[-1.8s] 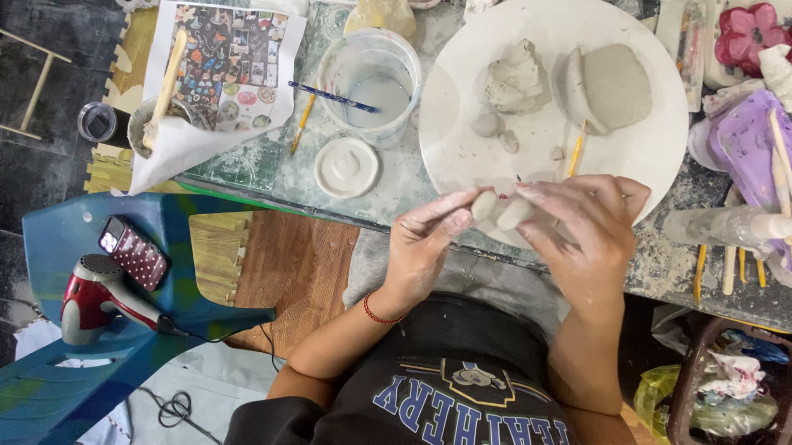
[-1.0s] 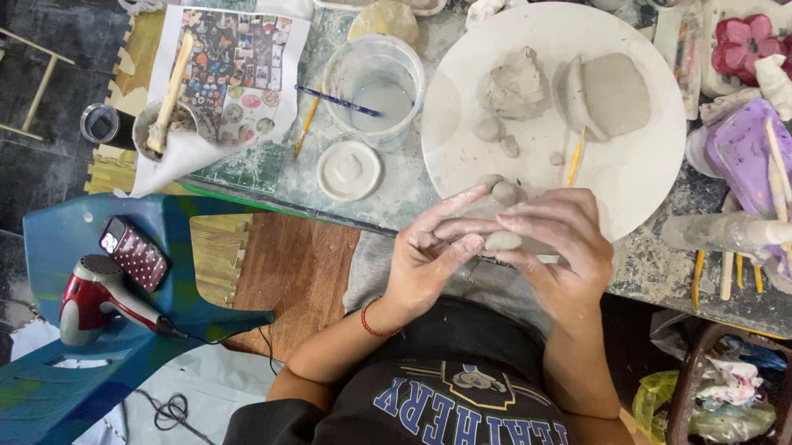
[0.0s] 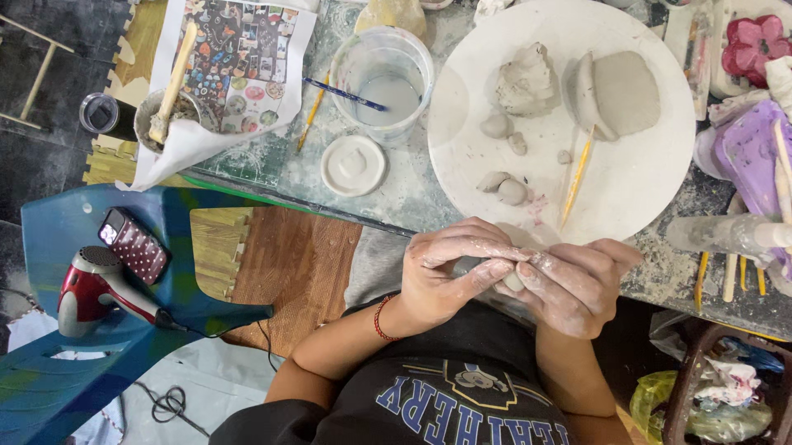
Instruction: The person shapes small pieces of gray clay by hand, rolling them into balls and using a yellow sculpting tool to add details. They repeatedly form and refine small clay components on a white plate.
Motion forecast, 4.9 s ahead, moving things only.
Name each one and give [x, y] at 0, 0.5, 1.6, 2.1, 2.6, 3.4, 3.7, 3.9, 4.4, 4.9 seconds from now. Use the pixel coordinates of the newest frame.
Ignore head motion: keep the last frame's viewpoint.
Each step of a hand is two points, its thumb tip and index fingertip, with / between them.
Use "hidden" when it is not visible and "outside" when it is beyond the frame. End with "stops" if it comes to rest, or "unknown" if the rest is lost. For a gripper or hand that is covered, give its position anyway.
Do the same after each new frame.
left hand: [507, 268]/[518, 250] [513, 274]/[521, 261] [506, 298]/[514, 261] [501, 314]/[503, 280] [494, 318]/[494, 294] [484, 318]/[485, 249] [489, 281]/[499, 264] [490, 278]/[507, 263] [498, 283]/[515, 269] [495, 289]/[514, 283]
right hand: [499, 287]/[526, 273] [505, 287]/[524, 281] [525, 300]/[531, 264] [536, 295]/[516, 264] [528, 294]/[497, 275] [516, 291]/[500, 263] [510, 301]/[518, 268] [503, 295]/[518, 269] [500, 295]/[520, 279] [495, 317]/[513, 291]

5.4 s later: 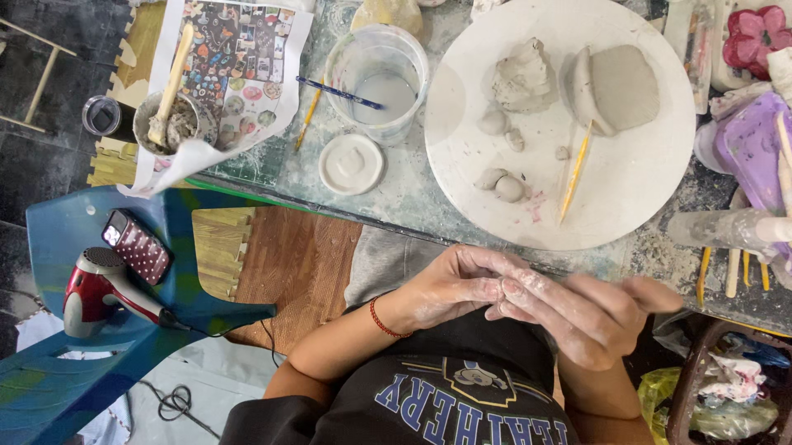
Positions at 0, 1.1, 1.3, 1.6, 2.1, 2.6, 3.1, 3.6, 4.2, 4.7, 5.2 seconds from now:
small oval gray clay piece: hidden [472, 212] [466, 202] [486, 229] [499, 247] [505, 252] [503, 256] [502, 255] [502, 252] [501, 249] [491, 241]
small gray clay figure with rounded limb: [504, 185] [504, 185] [509, 193] [529, 241] [534, 252] [530, 255] [528, 255] [525, 256] [527, 254] [526, 252] [537, 249]
left hand: [498, 288]/[522, 279] [475, 232]/[465, 203] [471, 222]/[463, 192] [488, 250]/[483, 215] [503, 276]/[499, 232] [499, 283]/[502, 244] [499, 287]/[495, 243] [496, 287]/[491, 240] [495, 285]/[493, 236] [495, 278]/[498, 233] [489, 256]/[489, 223]
right hand: [502, 312]/[529, 296] [507, 212]/[527, 181] [513, 215]/[529, 186] [542, 240]/[557, 215] [546, 259]/[556, 226] [532, 258]/[552, 227] [536, 254]/[543, 225] [534, 256]/[542, 227] [534, 251]/[543, 222] [532, 250]/[542, 223] [540, 240]/[554, 214]

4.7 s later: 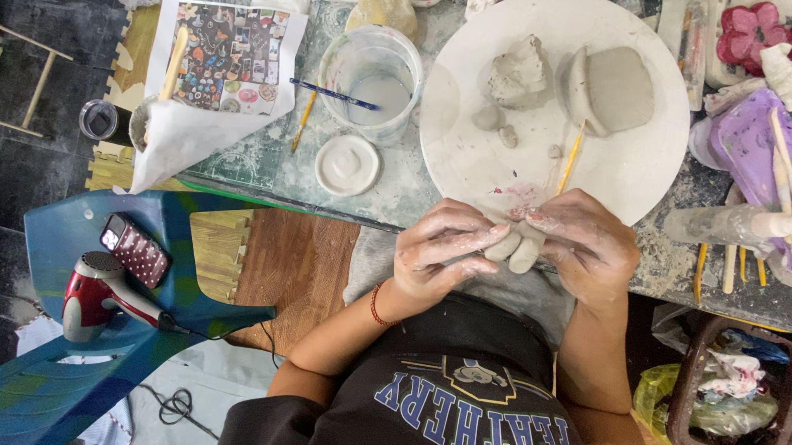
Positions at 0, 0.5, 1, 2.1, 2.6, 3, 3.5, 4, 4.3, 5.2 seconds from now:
small oval gray clay piece: [501, 247] [491, 239] [479, 232] [489, 256] [496, 271] [509, 280] [522, 285] [514, 278] [510, 278] [508, 274]
small gray clay figure with rounded limb: [526, 250] [537, 247] [528, 231] [508, 189] stops
left hand: [495, 276]/[498, 231] [489, 254]/[488, 221] [470, 244]/[483, 215] [490, 273]/[486, 237] [498, 295]/[491, 252] [501, 297]/[500, 263] [500, 300]/[504, 274] [500, 296]/[499, 272] [500, 294]/[505, 269] [493, 286]/[502, 263]
right hand: [532, 248]/[542, 221] [540, 238]/[554, 212] [534, 231]/[558, 203] [520, 213]/[533, 180] [503, 286]/[521, 262] [514, 283]/[532, 268] [541, 301]/[540, 271] [523, 280]/[543, 260] [519, 282]/[541, 267] [514, 273]/[539, 259]

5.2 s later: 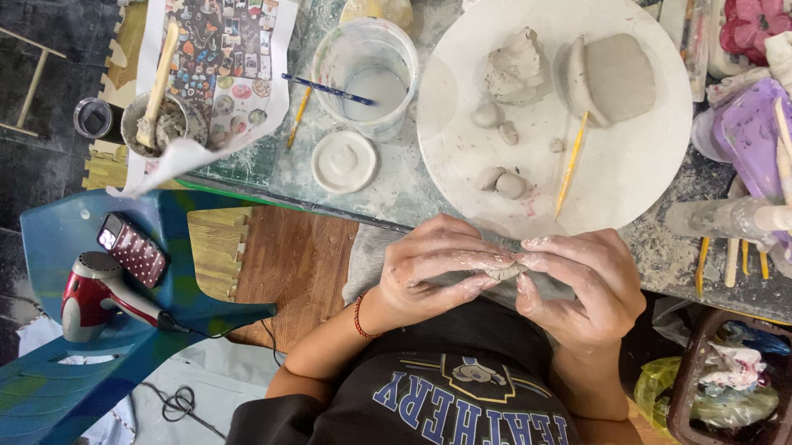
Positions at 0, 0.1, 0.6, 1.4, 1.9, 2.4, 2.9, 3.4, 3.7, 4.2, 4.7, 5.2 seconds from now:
small oval gray clay piece: [505, 269] [505, 270] [498, 258] [516, 279] hidden hidden hidden hidden hidden [512, 278] [549, 273] [529, 265]
clear spray bottle with white nozzle: [725, 218] [725, 218] [725, 218] [725, 218] [725, 218] [725, 218] [725, 218] [725, 218] [725, 218] [725, 218] [725, 218] [718, 323]
left hand: [490, 282]/[499, 259] [492, 283]/[501, 259] [485, 272]/[502, 245] [502, 285]/[509, 268] [449, 187]/[528, 164] [400, 183]/[501, 123] [385, 235]/[431, 142] [368, 263]/[413, 143] [418, 262]/[484, 149] [484, 217]/[569, 178] [528, 207]/[620, 179] [505, 208]/[578, 174]
right hand: [511, 268]/[536, 254] [512, 267]/[537, 254] [557, 218]/[564, 208] [502, 300]/[517, 265] [485, 299]/[491, 237] [360, 326]/[339, 229] [385, 294]/[390, 177] [372, 272]/[413, 235] [429, 266]/[484, 160] [626, 310]/[730, 183] [710, 241]/outside [727, 333]/[736, 278]

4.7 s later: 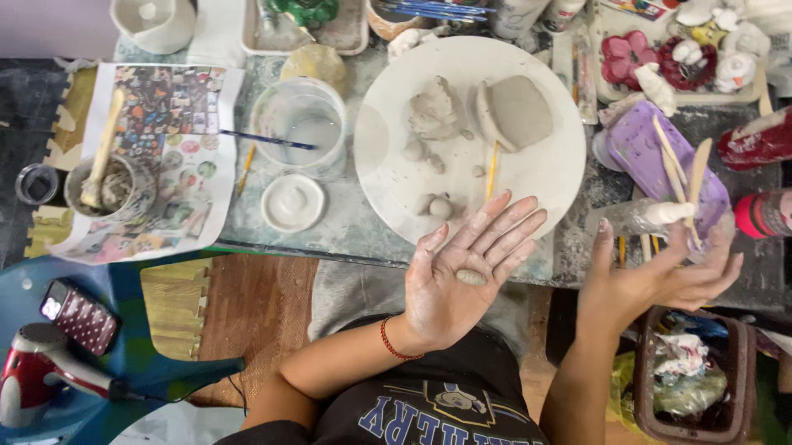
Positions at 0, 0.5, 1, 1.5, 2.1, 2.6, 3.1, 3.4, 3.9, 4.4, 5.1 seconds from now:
small oval gray clay piece: [470, 277] [457, 275] [460, 273] [457, 271] [458, 272] [461, 274] [462, 275] [478, 296] [479, 303] stops
clear spray bottle with white nozzle: [637, 218] [618, 295] [513, 333] [513, 327] [630, 246] [622, 226] [613, 197] stops
left hand: [441, 225]/[507, 193] [426, 229]/[479, 194] [424, 227]/[484, 194] [425, 226]/[488, 194] [426, 228]/[484, 196] [432, 227]/[493, 201] [437, 228]/[495, 204] [457, 245]/[526, 231] [431, 233]/[521, 212] [479, 246]/[537, 229] [466, 258]/[545, 274]
right hand: [605, 236]/[672, 228] [621, 302]/[618, 258] [484, 337]/[497, 315] [485, 326]/[503, 316] [606, 246]/[691, 239] [610, 227]/[695, 221] [619, 230]/[699, 236] [506, 312]/[548, 261] [481, 314]/[482, 278] [494, 316]/[483, 275] [472, 316]/[466, 284]

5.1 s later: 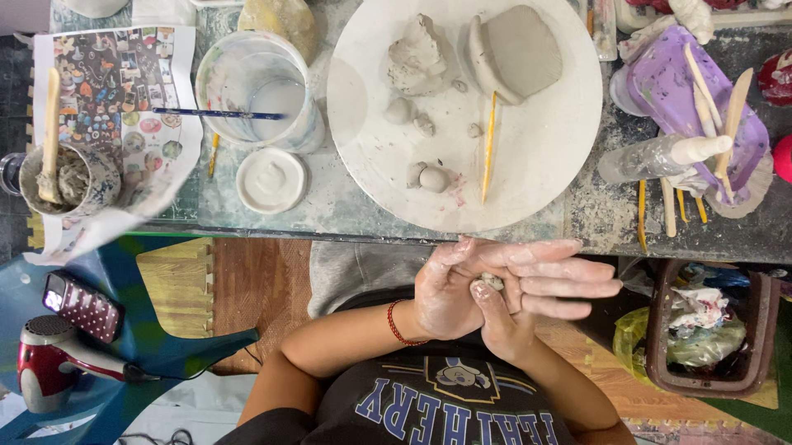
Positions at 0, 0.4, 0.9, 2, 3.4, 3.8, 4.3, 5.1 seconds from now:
small oval gray clay piece: [490, 283] [481, 293] hidden [459, 264] [468, 264] [468, 262] [463, 258] [463, 259]
clear spray bottle with white nozzle: [660, 157] [660, 157] [660, 157] [675, 185] [635, 187] [632, 188] [640, 181] [627, 189]
left hand: [470, 236]/[566, 253] [492, 239]/[539, 213] [439, 215]/[498, 184] [437, 213]/[491, 226] [449, 212]/[503, 226] [447, 208]/[502, 222] [445, 212]/[497, 228] [446, 214]/[498, 232]
right hand: [479, 286]/[473, 250] [469, 294]/[467, 242] [633, 172]/[746, 170] [707, 160]/[677, 174] [634, 169]/[626, 183] [630, 168]/[621, 176] [676, 151]/[651, 161] [657, 171]/[652, 167]

